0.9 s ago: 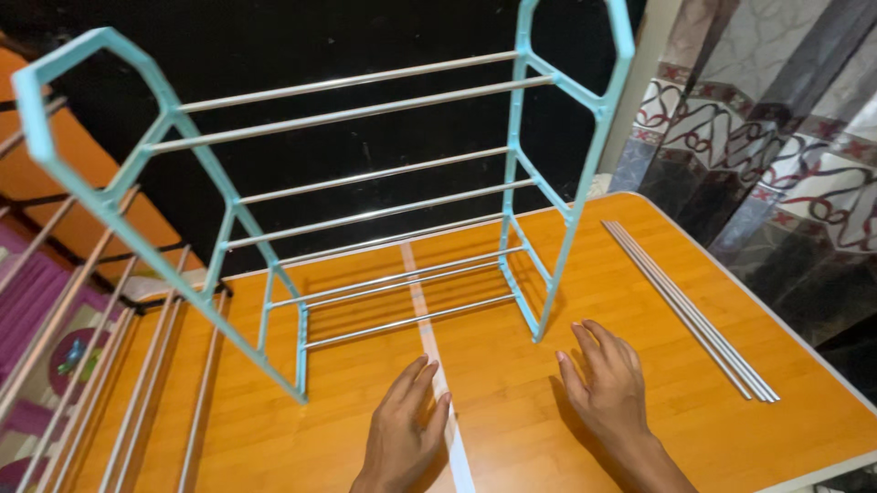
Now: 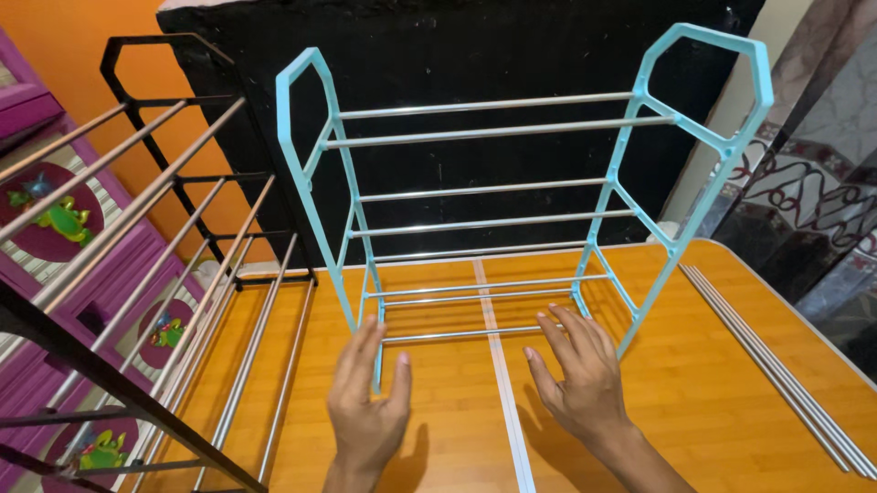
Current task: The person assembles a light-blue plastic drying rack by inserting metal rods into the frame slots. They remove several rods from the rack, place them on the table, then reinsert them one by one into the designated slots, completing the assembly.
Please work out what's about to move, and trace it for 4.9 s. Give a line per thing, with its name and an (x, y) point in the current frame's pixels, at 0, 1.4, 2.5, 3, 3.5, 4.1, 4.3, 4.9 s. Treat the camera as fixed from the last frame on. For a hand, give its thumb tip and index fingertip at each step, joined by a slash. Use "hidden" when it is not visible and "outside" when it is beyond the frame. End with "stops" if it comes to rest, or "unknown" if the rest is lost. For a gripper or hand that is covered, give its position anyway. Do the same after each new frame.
left hand: (403, 358)/(383, 325) (302, 193)/(291, 172) (306, 197)/(294, 177) (305, 196)/(293, 176) (315, 198)/(299, 177) (318, 217)/(262, 179) (355, 224)/(329, 187) (513, 232)/(508, 194)
right hand: (531, 352)/(541, 319) (346, 170)/(347, 146) (320, 165)/(336, 158) (316, 175)/(351, 165) (319, 174)/(344, 158) (362, 181)/(377, 122) (418, 181)/(436, 125) (629, 227)/(680, 183)

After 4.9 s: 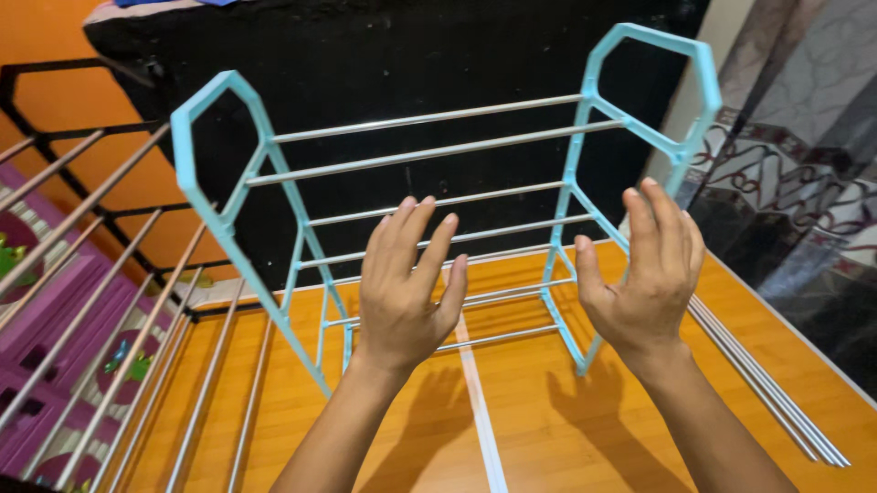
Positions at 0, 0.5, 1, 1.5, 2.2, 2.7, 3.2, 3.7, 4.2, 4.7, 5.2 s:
silver metal rod: (441, 151) (441, 151) (435, 156) (433, 160) (436, 159) (432, 160) (434, 160) (438, 160) (435, 162) stops
left hand: (462, 257)/(452, 220) (555, 214)/(551, 170) (585, 157)/(585, 117) (582, 142)/(570, 138) (575, 150)/(565, 134) (581, 142)/(547, 150) (566, 147)/(547, 142) (573, 147)/(543, 150) (540, 155)/(511, 158) (531, 158)/(502, 160) (525, 163)/(497, 165)
right hand: (581, 241)/(626, 194) (624, 216)/(699, 161) (636, 140)/(634, 127) (641, 143)/(629, 135) (644, 143)/(629, 135) (644, 146)/(629, 138) (645, 143)/(628, 137) (647, 144)/(635, 135) (646, 144)/(634, 138) (654, 167)/(730, 129) (569, 163)/(569, 132)

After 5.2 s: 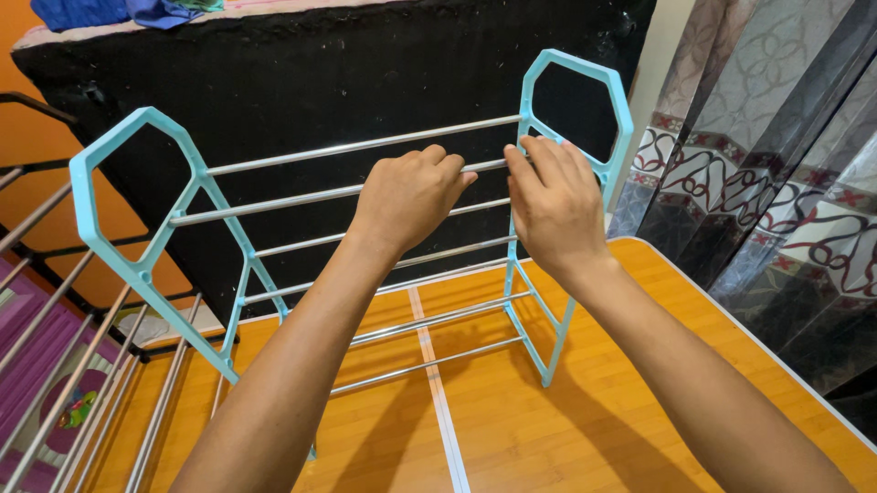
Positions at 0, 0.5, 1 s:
left hand: (474, 179)/(447, 182) (437, 189)/(425, 168) (343, 202)/(333, 182)

